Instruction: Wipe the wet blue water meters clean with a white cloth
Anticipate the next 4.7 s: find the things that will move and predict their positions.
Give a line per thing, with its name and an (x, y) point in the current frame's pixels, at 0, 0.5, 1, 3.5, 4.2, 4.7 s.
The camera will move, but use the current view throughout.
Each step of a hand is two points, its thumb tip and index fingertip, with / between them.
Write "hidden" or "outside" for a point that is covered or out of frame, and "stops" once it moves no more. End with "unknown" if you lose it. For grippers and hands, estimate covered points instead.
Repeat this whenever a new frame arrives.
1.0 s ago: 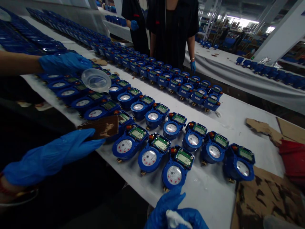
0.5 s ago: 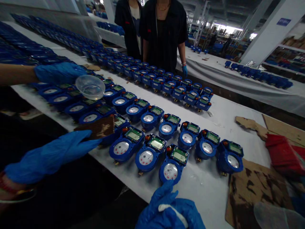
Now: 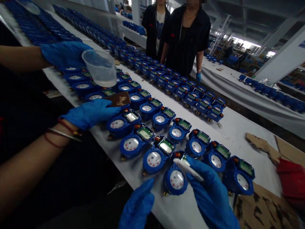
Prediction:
white cloth: (188, 169) (167, 144) (164, 145) (163, 146) (163, 145) (160, 146)
left hand: (150, 196)/(146, 185) (128, 170)/(125, 168) (128, 170)/(127, 168) (128, 171)/(130, 169) (128, 171)/(130, 170) (125, 173)/(128, 173)
right hand: (193, 177)/(189, 163) (177, 149)/(168, 143) (171, 145)/(168, 147) (166, 145)/(164, 147) (167, 145)/(161, 143) (161, 146)/(162, 148)

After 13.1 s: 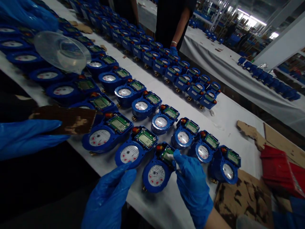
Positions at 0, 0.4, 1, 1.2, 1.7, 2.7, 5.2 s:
white cloth: (172, 158) (169, 156) (169, 156) (169, 156) (169, 155) (169, 156) (196, 183)
right hand: (182, 166)/(175, 156) (181, 164)/(171, 155) (181, 162)/(170, 154) (180, 162)/(170, 153) (178, 162)/(169, 154) (175, 162)/(169, 154) (203, 182)/(198, 177)

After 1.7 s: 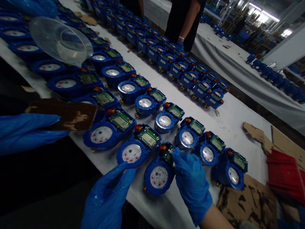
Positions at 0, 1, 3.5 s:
white cloth: (173, 156) (173, 156) (204, 190)
left hand: (135, 173)/(124, 168) (135, 174)/(124, 169) (148, 208)/(145, 191)
right hand: (182, 163)/(174, 154) (179, 163)/(172, 154) (212, 190)/(205, 183)

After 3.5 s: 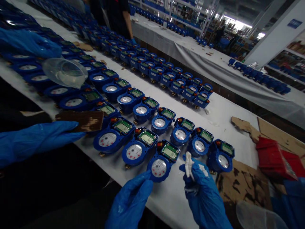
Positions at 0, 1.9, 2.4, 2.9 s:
white cloth: (189, 165) outside outside outside
left hand: (149, 182)/(146, 175) outside outside outside

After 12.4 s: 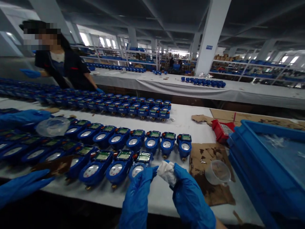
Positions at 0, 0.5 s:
white cloth: (167, 172) (210, 178)
right hand: (173, 166)/(166, 163) (225, 173)/(210, 168)

